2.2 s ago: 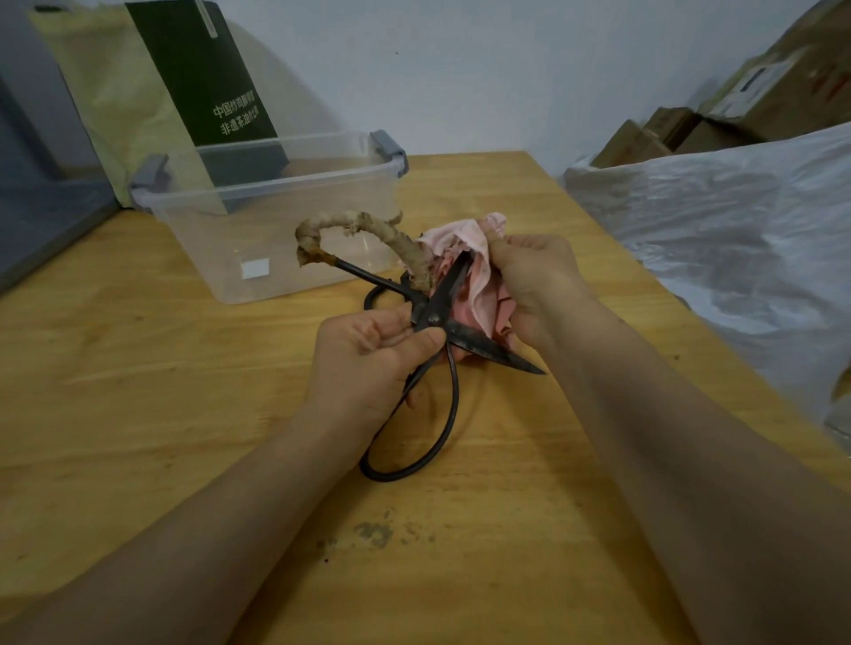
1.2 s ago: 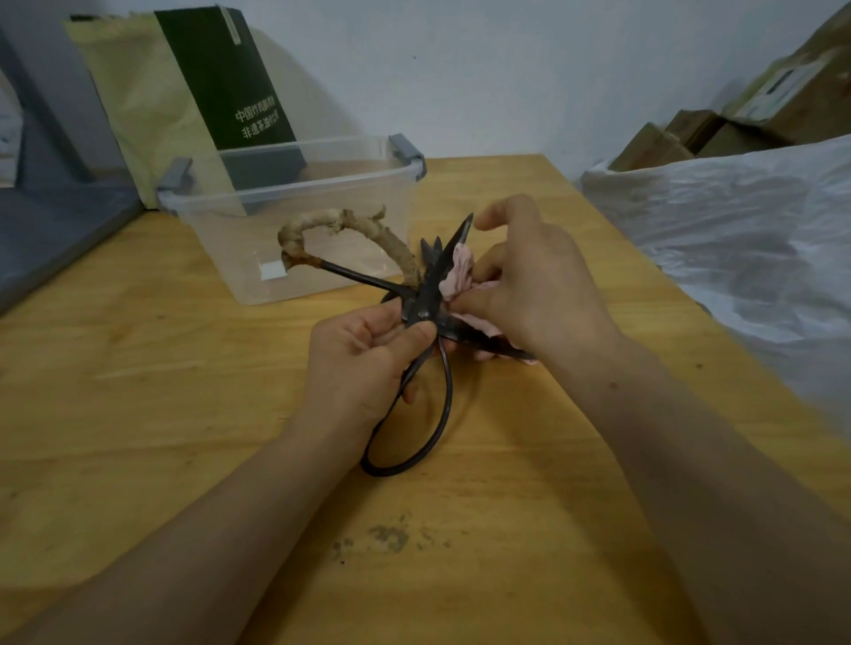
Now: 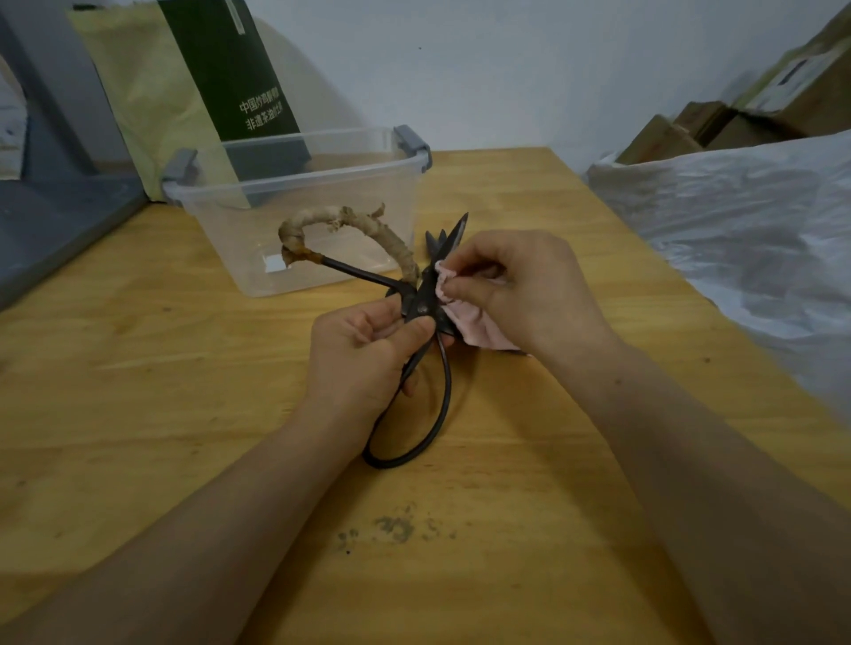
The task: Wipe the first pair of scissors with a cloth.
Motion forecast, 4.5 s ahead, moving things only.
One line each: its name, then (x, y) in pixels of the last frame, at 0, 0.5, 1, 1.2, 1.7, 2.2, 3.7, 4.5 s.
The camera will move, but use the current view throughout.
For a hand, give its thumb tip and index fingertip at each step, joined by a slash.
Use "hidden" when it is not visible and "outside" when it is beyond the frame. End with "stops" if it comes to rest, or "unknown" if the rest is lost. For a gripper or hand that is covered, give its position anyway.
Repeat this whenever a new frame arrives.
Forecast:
large black scissors with one wrapped handle: (422, 307) (415, 309) (416, 307) (421, 306) (419, 301) (418, 303) (412, 288) (388, 274)
pink cloth: (473, 319) (482, 343) (498, 332) (501, 333) (481, 349) (473, 349) (478, 348) (508, 337)
left hand: (428, 322)/(435, 307) (424, 321)/(431, 316) (421, 320)/(434, 306) (426, 320)/(436, 304) (423, 311)/(432, 302) (423, 313)/(434, 305) (414, 302)/(421, 287) (396, 291)/(402, 274)
right hand: (440, 280)/(435, 271) (431, 326)/(426, 314) (465, 300)/(460, 304) (454, 303)/(454, 277) (424, 297)/(430, 306) (436, 304)/(430, 307) (435, 301)/(442, 299) (464, 301)/(470, 293)

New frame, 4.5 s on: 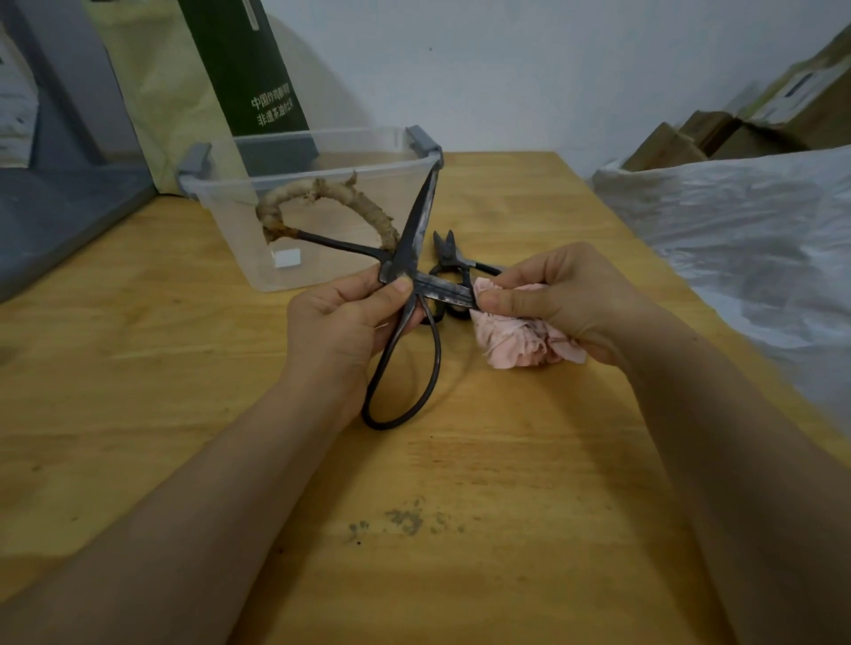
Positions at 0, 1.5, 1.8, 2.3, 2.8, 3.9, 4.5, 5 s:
large black scissors with one wrapped handle: (400, 271) (375, 261) (387, 277) (425, 299) (414, 302) (423, 309) stops
pink cloth: (516, 336) (495, 352) (571, 320) (472, 302) (451, 326) (476, 332) (470, 326) (469, 336)
left hand: (407, 288)/(414, 272) (405, 281)/(416, 277) (406, 311)/(417, 288) (443, 329)/(449, 295) (439, 332)/(454, 308) (436, 338)/(444, 313) (435, 341)/(443, 321) (435, 341)/(444, 320)
right hand: (474, 300)/(480, 293) (442, 303)/(435, 322) (510, 256)/(523, 309) (441, 287)/(428, 257) (414, 299)/(411, 285) (447, 308)/(439, 302) (438, 297)/(435, 290) (434, 315)/(438, 313)

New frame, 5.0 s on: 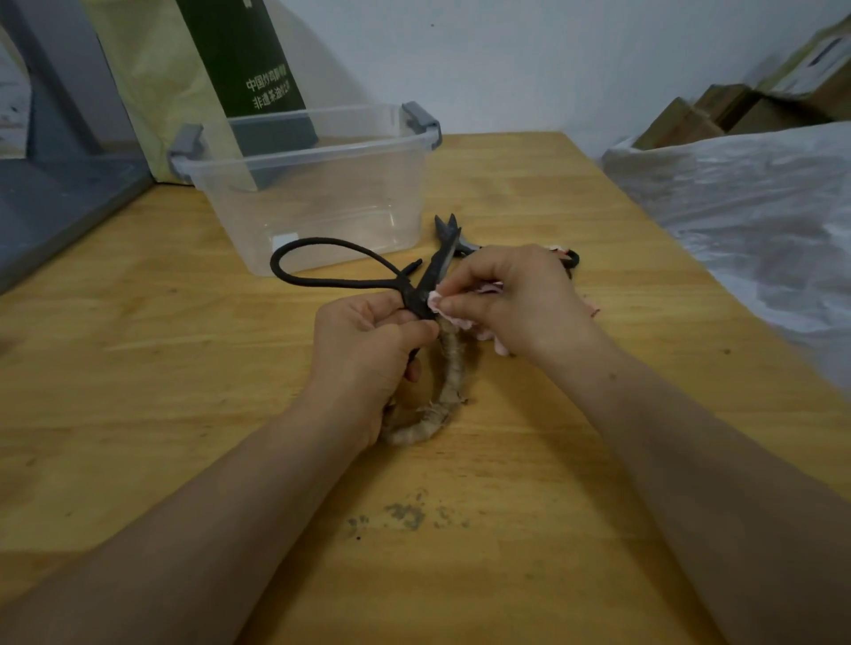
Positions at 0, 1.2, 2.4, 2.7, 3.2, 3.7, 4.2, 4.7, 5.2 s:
large black scissors with one wrapped handle: (423, 301) (427, 278) (438, 280) (437, 285) (434, 282) (429, 278) (424, 277) (413, 272) (416, 280)
pink cloth: (473, 323) (490, 315) (512, 328) (532, 337) (534, 337) (539, 336) (522, 331) (501, 329) (502, 335)
left hand: (438, 329)/(447, 307) (439, 311)/(441, 271) (445, 314)/(441, 270) (440, 319)/(441, 279) (438, 314)/(439, 278) (433, 312)/(433, 275) (432, 313)/(438, 274) (429, 300)/(429, 269) (431, 304)/(430, 272)
right hand: (437, 302)/(440, 300) (444, 280)/(454, 274) (456, 296)/(451, 284) (472, 314)/(476, 302) (471, 310)/(474, 302) (480, 312)/(481, 308) (468, 304)/(467, 296) (439, 293)/(447, 292) (439, 305)/(448, 300)

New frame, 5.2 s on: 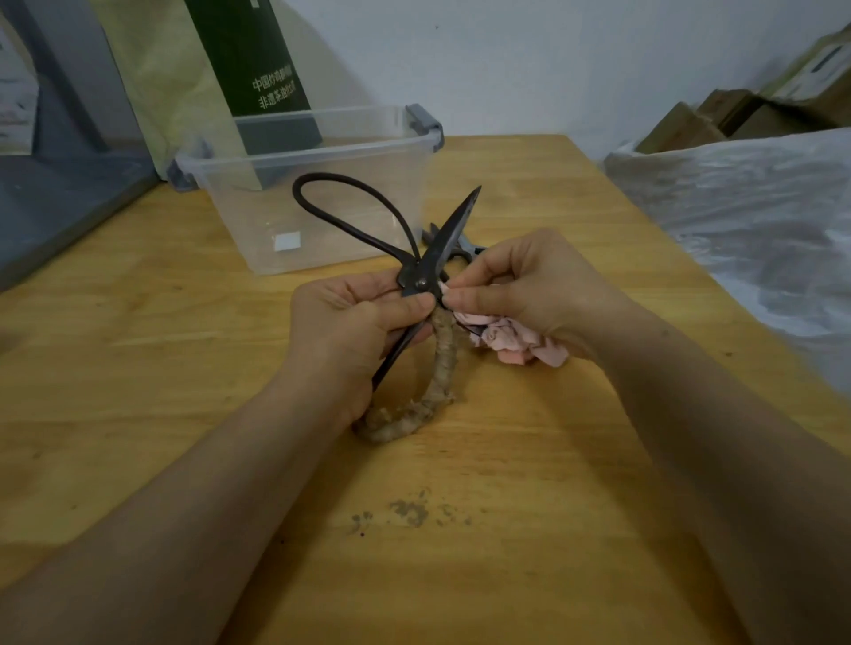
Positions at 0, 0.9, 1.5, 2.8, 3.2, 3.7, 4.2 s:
large black scissors with one wrapped handle: (420, 279) (406, 268) (379, 261) (427, 263) (427, 265) (411, 260) (416, 266)
pink cloth: (505, 335) (513, 335) (582, 350) (511, 291) (492, 327) (478, 332) (488, 324)
left hand: (434, 304)/(435, 272) (422, 290)/(421, 264) (394, 283)/(394, 259) (436, 291)/(439, 256) (453, 291)/(449, 256) (433, 278)/(435, 252) (429, 288)/(432, 255)
right hand: (442, 305)/(451, 300) (442, 299)/(452, 301) (500, 336)/(512, 331) (497, 226)/(506, 214) (449, 286)/(461, 242) (425, 251)/(423, 263) (462, 247)/(451, 229)

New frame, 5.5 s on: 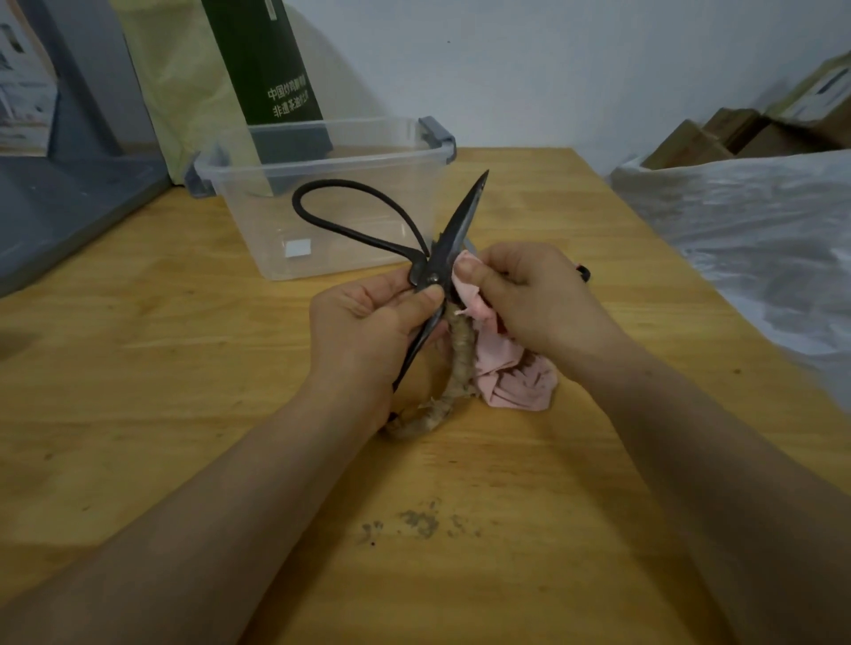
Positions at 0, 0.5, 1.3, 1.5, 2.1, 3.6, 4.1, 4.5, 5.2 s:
large black scissors with one wrapped handle: (432, 277) (413, 270) (395, 259) (418, 268) (413, 265) (453, 279) (456, 287) (462, 293) (453, 286)
pink cloth: (497, 346) (505, 352) (510, 350) (505, 354) (515, 355) (495, 312) (498, 289) (503, 285) (493, 292)
left hand: (437, 295)/(447, 270) (424, 292)/(431, 271) (409, 276)/(410, 258) (426, 287)/(431, 265) (425, 285)/(424, 264) (462, 300)/(463, 272) (466, 304)/(472, 277) (469, 310)/(478, 289) (466, 302)/(470, 274)
right hand: (450, 258)/(460, 298) (456, 293)/(459, 294) (467, 294)/(467, 293) (448, 288)/(450, 291) (468, 297)/(461, 280) (491, 291)/(474, 267) (481, 253)/(478, 248) (493, 254)/(488, 243) (506, 285)/(477, 255)

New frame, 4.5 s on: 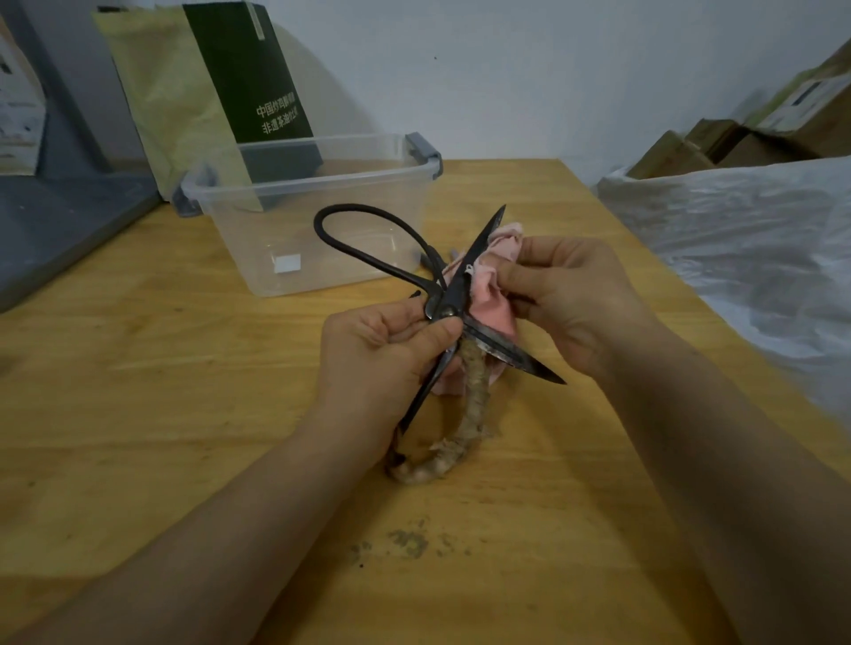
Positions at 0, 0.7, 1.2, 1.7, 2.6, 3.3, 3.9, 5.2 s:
large black scissors with one wrapped handle: (448, 309) (439, 302) (443, 303) (440, 305) (439, 308) (444, 310) (448, 320) (463, 332)
pink cloth: (489, 299) (479, 307) (482, 302) (477, 316) (476, 320) (481, 314) (489, 328) (508, 309)
left hand: (455, 325)/(464, 304) (452, 317)/(456, 290) (452, 320)/(457, 294) (451, 322)/(456, 298) (450, 322)/(456, 298) (457, 325)/(464, 301) (463, 334)/(472, 319) (478, 348)/(484, 334)
right hand: (479, 269)/(474, 259) (490, 301)/(463, 270) (466, 263)/(453, 273) (460, 298)/(454, 289) (438, 292)/(449, 306) (452, 273)/(460, 296) (453, 295)/(456, 310) (495, 254)/(497, 273)

